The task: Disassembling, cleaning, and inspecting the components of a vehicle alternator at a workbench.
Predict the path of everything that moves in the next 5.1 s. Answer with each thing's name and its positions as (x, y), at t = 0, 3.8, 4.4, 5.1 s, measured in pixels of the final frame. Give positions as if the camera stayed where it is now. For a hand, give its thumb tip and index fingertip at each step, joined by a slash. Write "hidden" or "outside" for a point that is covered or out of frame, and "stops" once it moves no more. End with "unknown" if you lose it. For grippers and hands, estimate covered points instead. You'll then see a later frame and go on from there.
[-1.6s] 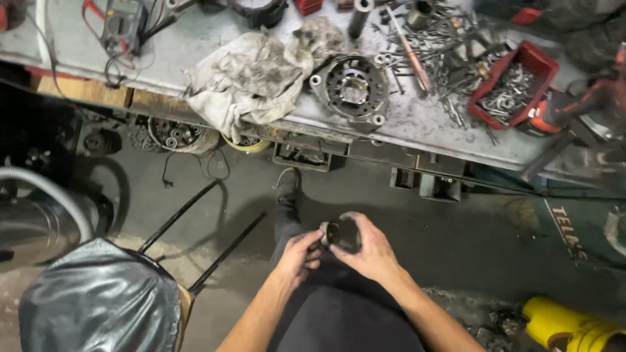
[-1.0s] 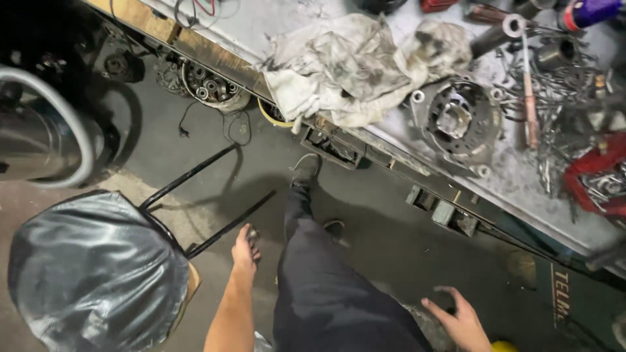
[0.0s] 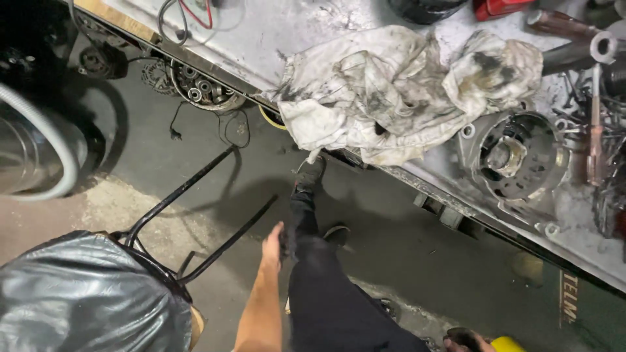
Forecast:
dirty white rag: (391, 93) (402, 96) (418, 169) (458, 118)
left hand: (279, 224)/(287, 232) (385, 126)/(378, 90) (367, 122)/(383, 137) (383, 145)/(399, 95)
right hand: (447, 339)/(449, 335) (433, 287)/(441, 275) (449, 232)/(430, 180) (428, 139)/(404, 127)

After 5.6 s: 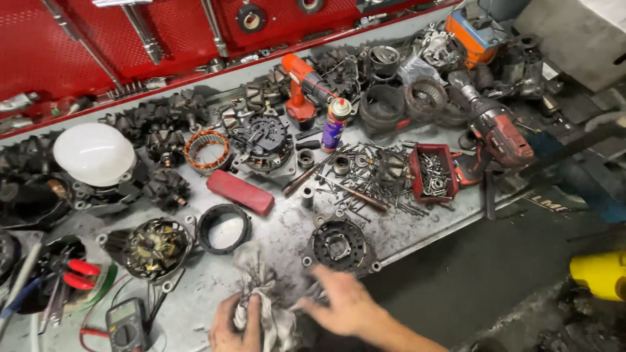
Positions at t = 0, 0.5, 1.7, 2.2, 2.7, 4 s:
dirty white rag: (262, 298) (256, 269) (256, 265) (265, 260) (279, 294) hidden
claw-pole alternator rotor: (393, 168) (393, 168) (395, 169) (420, 234) (425, 306) hidden
left hand: (255, 303)/(243, 297) (267, 271)/(250, 271) (266, 278)/(250, 276) (276, 267)/(251, 264) (432, 277)/(422, 261) unknown
right hand: (303, 300)/(308, 273) (396, 205)/(413, 175) (392, 184)/(404, 148) (434, 245)/(417, 214) (452, 317)/(410, 268) (435, 291)/(443, 277)

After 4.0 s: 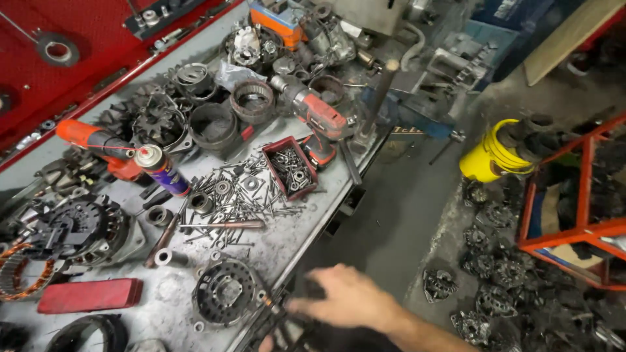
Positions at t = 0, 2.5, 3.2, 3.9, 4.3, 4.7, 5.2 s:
steel vise handle: (443, 149) (443, 149) (443, 149) (443, 149) (443, 149) (443, 149) (444, 163)
right hand: (295, 309)/(311, 281) (469, 97)/(456, 87) (453, 69)/(463, 65) (443, 87)/(447, 81) (440, 93)/(444, 87) (457, 76)/(458, 71) (439, 183)/(437, 177)

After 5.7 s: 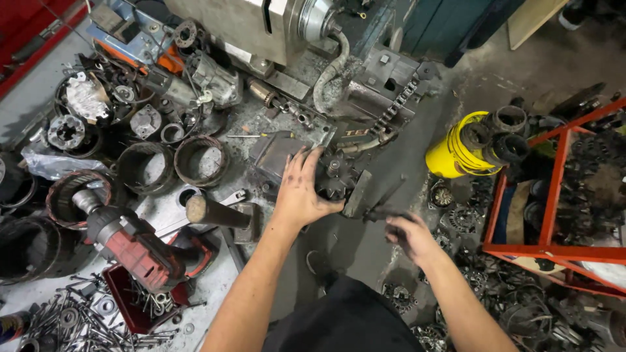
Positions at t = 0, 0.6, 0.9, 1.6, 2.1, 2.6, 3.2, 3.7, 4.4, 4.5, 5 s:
claw-pole alternator rotor: (335, 177) (331, 179) (330, 185) (325, 195) stops
steel vise handle: (385, 200) (354, 241) (354, 239) (371, 214) (371, 214) (371, 214) (371, 214) (354, 244) (362, 240) (377, 225) (384, 188)
left hand: (342, 207)/(322, 149) (345, 209)/(320, 153) (343, 216)/(315, 161) (342, 214)/(318, 163) (313, 215)/(302, 203) (337, 226)/(315, 192) (333, 206)/(327, 199) (324, 211)/(317, 195) (330, 210)/(324, 200) stops
right hand: (387, 219)/(390, 217) (353, 258)/(350, 246) (354, 255)/(352, 246) (323, 189)/(334, 178) (328, 179)/(341, 173) (330, 182)/(341, 174) (393, 178)/(394, 169) (355, 267)/(345, 259) (349, 270)/(349, 264) (367, 240)/(374, 240) (381, 212)/(380, 181)

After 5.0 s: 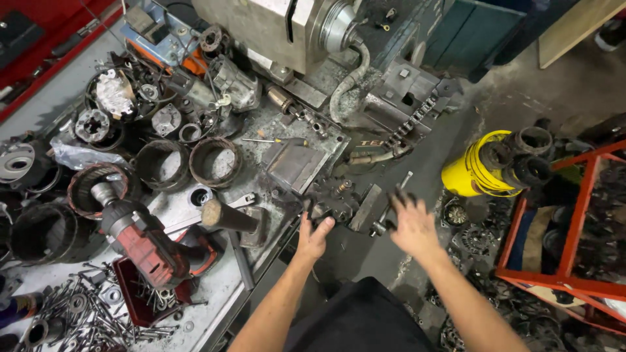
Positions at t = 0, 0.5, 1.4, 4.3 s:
steel vise handle: (393, 202) (389, 210) (386, 225) hidden
left hand: (337, 218)/(329, 208) (341, 224)/(332, 210) (335, 237)/(317, 218) outside
right hand: (389, 226)/(390, 194) (401, 207)/(401, 180) (395, 222)/(387, 215) (308, 298)/(307, 295)

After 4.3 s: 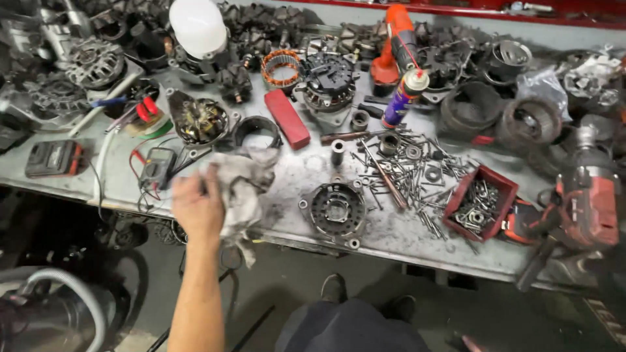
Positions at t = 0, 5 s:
dirty white rag: (238, 191) (248, 210)
left hand: (213, 170)/(210, 182) (591, 308)/(598, 300)

